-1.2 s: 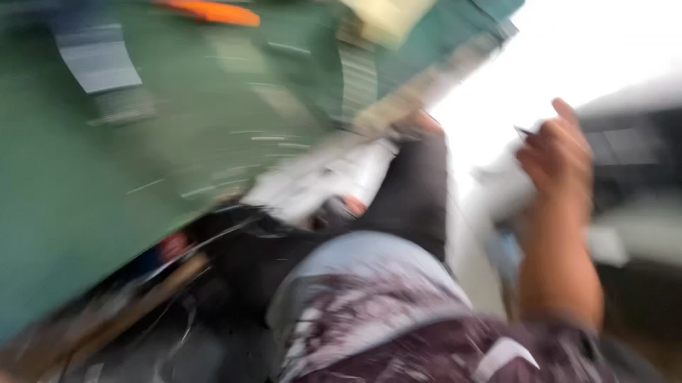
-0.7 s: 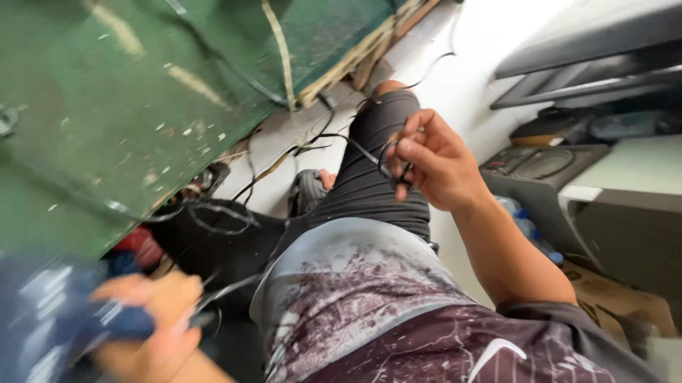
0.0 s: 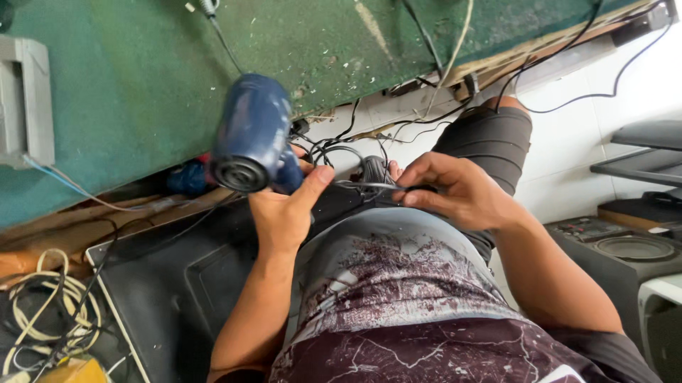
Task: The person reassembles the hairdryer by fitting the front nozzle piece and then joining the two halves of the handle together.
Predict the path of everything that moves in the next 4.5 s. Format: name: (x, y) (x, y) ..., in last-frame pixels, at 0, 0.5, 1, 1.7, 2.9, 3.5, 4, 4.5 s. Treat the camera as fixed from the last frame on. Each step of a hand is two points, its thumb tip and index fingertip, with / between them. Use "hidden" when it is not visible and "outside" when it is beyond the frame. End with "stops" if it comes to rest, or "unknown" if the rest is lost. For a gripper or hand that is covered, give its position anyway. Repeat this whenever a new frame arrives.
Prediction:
dark blue hair dryer: (256, 138) (317, 152) (320, 175) (350, 194) hidden (95, 120) (94, 98) (179, 52)
black power plug with cord: (418, 193) (433, 212) (409, 210) (399, 205) hidden hidden outside (464, 149)
left hand: (330, 173)/(304, 163) (337, 179)/(311, 165) (369, 200)/(358, 190) (396, 253)/(384, 249) unknown
right hand: (407, 208)/(398, 194) (434, 206)/(414, 185) (426, 219)/(403, 185) (405, 211)/(398, 193) (522, 190)/(508, 178) outside (678, 152)/(670, 133) (458, 182)/(442, 162)

